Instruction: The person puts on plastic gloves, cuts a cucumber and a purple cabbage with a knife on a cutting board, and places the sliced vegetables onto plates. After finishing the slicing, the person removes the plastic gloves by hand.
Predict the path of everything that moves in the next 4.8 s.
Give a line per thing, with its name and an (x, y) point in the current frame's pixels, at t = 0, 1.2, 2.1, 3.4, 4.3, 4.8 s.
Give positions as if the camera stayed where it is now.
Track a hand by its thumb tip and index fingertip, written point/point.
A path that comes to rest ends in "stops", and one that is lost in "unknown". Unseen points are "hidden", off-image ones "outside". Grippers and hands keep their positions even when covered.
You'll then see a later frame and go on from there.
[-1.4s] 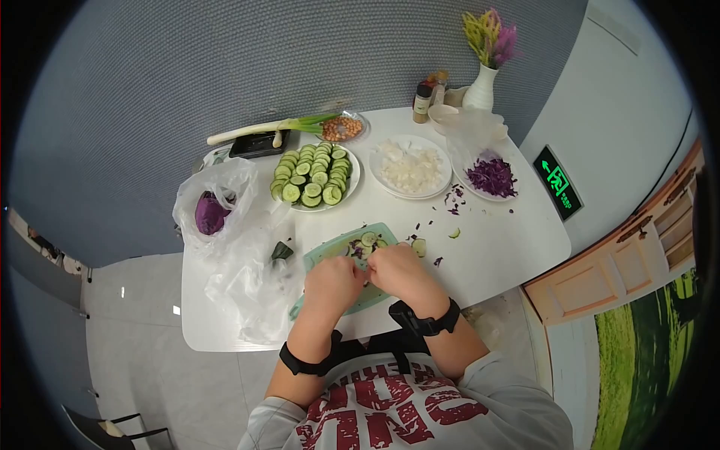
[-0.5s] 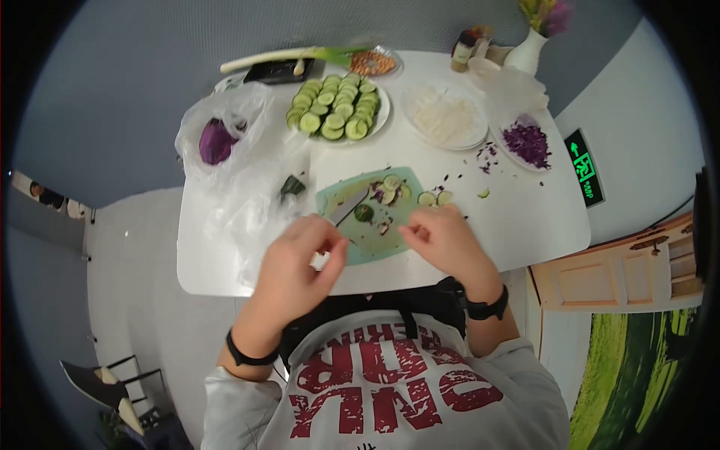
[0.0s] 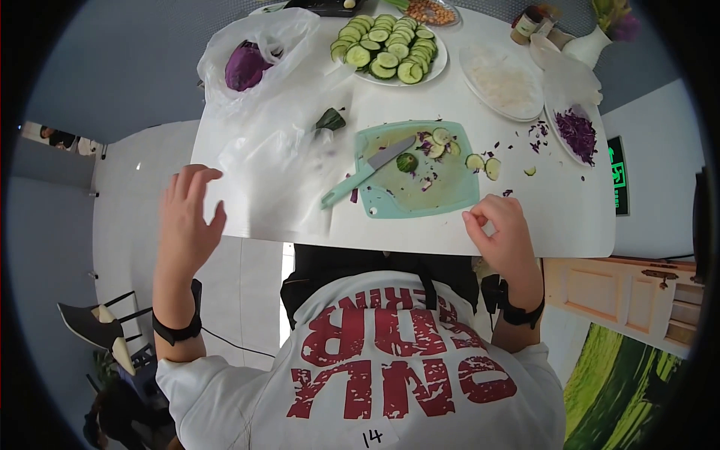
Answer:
clear plastic glove: (257, 163) (368, 146) (367, 139) (364, 148) (215, 190) (231, 209)
left hand: (210, 204)/(213, 174) (374, 154)/(355, 170) (365, 220)/(366, 157) (405, 138)/(386, 97) (230, 122)/(239, 116) (263, 165)/(258, 171)
right hand: (466, 216)/(478, 225) (384, 214)/(417, 219) (392, 194)/(401, 194) (351, 250)/(354, 247) (349, 264)/(358, 256) (330, 258)/(319, 225)

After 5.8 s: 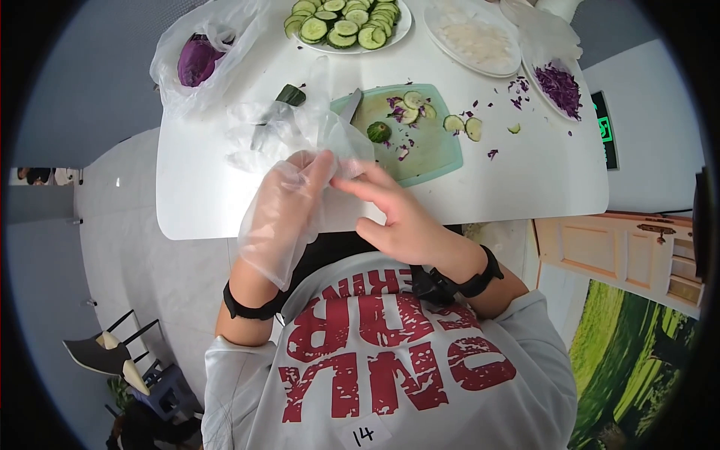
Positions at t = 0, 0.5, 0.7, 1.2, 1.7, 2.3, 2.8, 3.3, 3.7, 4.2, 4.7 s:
knife with mint green handle: (349, 112) (349, 112) (349, 112) (349, 112) (349, 112) (349, 112) (349, 112) (349, 112) (349, 112) (349, 112) (323, 137)
clear plastic glove: (281, 219) (316, 216) (337, 210) (382, 222) (386, 220) (391, 224) (397, 234) (364, 226) (280, 170) (253, 140) (252, 140)
clear plastic glove: (304, 133) (345, 114) (368, 102) (406, 119) (446, 123) (444, 130) (452, 146) (480, 163) (478, 173) (379, 178) (361, 177)
left hand: (330, 155)/(329, 181) (361, 156)/(356, 171) (388, 166)/(382, 171) (439, 197)/(422, 205) (437, 196)/(423, 203) (451, 202)/(435, 209) (459, 220)/(441, 227) (429, 215)/(424, 211) (327, 152)/(320, 122) (283, 119)/(275, 100) (277, 113)/(278, 102)
right hand: (358, 219)/(334, 181) (406, 202)/(379, 139) (422, 194)/(397, 141) (450, 143)/(434, 111) (469, 126)/(439, 90) (495, 103)/(419, 85) (475, 92)/(431, 67) (470, 116)/(448, 94) (434, 146)/(443, 174) (322, 180)/(369, 190) (351, 189)/(346, 182)

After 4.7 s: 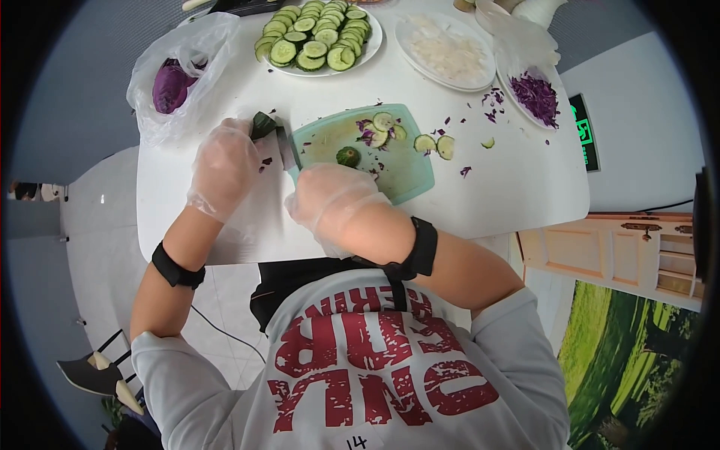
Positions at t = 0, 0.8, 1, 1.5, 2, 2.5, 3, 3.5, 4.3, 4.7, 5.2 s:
knife with mint green handle: (291, 166) (432, 149) (436, 163) (403, 188) (397, 190) (394, 191) (388, 185) (394, 194) (384, 183) (391, 197) (384, 186)
dark green cucumber piece: (260, 127) (308, 146) (367, 178) (375, 180) (369, 179) (370, 178) (371, 178) (377, 183) stops
clear plastic glove: (225, 169) (250, 205) (296, 216) (306, 218) (304, 218) (303, 215) stops
clear plastic glove: (332, 202) (472, 217) (471, 231) (457, 249) (452, 249) (448, 249) (442, 247) (447, 255) (436, 248) (444, 258) (436, 249)
left hand: (248, 141)/(248, 130) (301, 165)/(287, 143) (345, 193)/(334, 165) (344, 198)/(341, 169) (344, 198)/(332, 182) (342, 198)/(331, 181) (343, 198)/(333, 174) (347, 201)/(338, 180) stops
right hand: (322, 215)/(318, 209) (442, 190)/(440, 184) (445, 202)/(439, 180) (429, 236)/(424, 191) (425, 243)/(417, 194) (419, 243)/(415, 195) (411, 240)/(406, 190) (416, 250)/(411, 199) (406, 241)/(399, 191) (412, 249)/(405, 202) (407, 241)/(398, 193)

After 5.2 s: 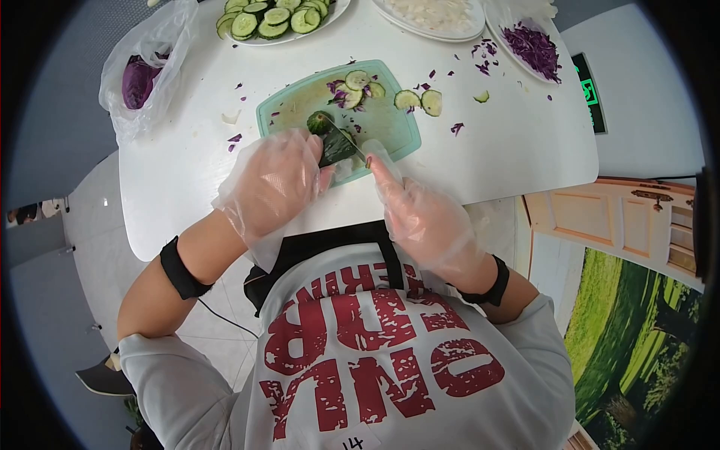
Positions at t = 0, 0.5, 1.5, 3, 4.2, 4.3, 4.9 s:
knife with mint green handle: (358, 150) (370, 164) (373, 167) (361, 160) (376, 157) stops
clear plastic glove: (425, 218) (437, 229) (440, 232) (429, 227) (447, 228) stops
right hand: (392, 210)/(376, 156) (404, 221)/(389, 169) (409, 222)/(391, 174) (396, 217)/(379, 164) (413, 218)/(399, 158) stops

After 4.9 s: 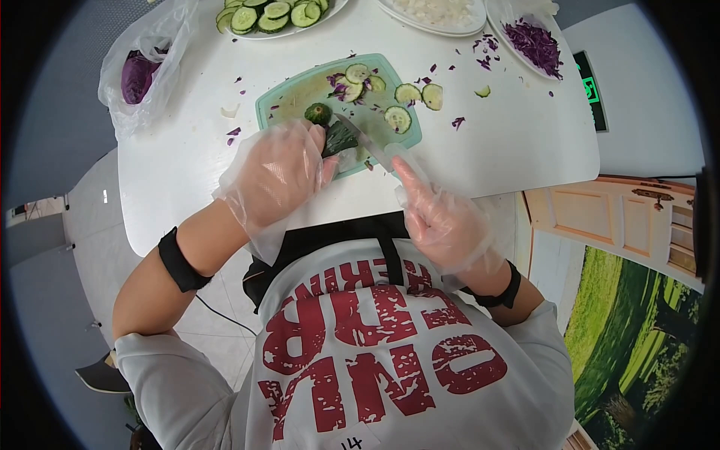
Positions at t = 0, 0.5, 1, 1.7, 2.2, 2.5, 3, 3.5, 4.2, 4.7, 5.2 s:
knife with mint green handle: (376, 151) (369, 147) (361, 139) (369, 151) (359, 140) (364, 145) (367, 148) stops
clear plastic glove: (447, 222) (437, 220) (428, 214) (440, 227) (426, 214) (434, 220) (434, 222) (436, 223) (431, 219) (440, 228) (435, 224)
right hand: (413, 213)/(399, 155) (404, 210)/(389, 154) (396, 202)/(378, 143) (403, 214)/(391, 159) (390, 208)/(379, 143) (400, 211)/(382, 151) (398, 211)/(386, 152) (404, 213)/(384, 155) (393, 209)/(381, 149) (411, 219)/(385, 160) (402, 213)/(383, 157)

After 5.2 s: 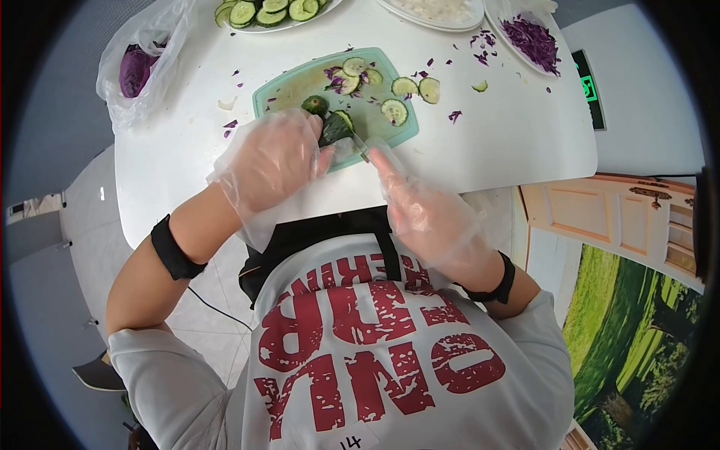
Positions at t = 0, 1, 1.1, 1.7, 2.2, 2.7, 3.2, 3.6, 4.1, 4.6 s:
knife with mint green handle: (361, 144) (364, 148) (364, 147) (357, 141) (364, 150) (383, 136) (381, 125) (387, 129) (393, 128) (374, 151)
cucumber slice: hidden (346, 121) (346, 121) (346, 121) (358, 136) (376, 118) (383, 111) stops
clear plastic glove: (431, 216) (436, 218) (435, 217) (422, 208) (434, 217) (451, 207) (454, 199) (451, 194) (457, 200) (436, 216)
left hand: (322, 151)/(310, 126) (328, 150)/(304, 139) (327, 151)/(304, 140) (328, 151)/(309, 131) stops
right hand: (398, 205)/(379, 149) (400, 210)/(383, 154) (401, 208)/(380, 153) (388, 207)/(376, 144) (402, 210)/(382, 152) (418, 187)/(399, 135) (423, 180)/(394, 125) (418, 177)/(402, 122) (417, 174)/(411, 134) (394, 191)/(398, 177)

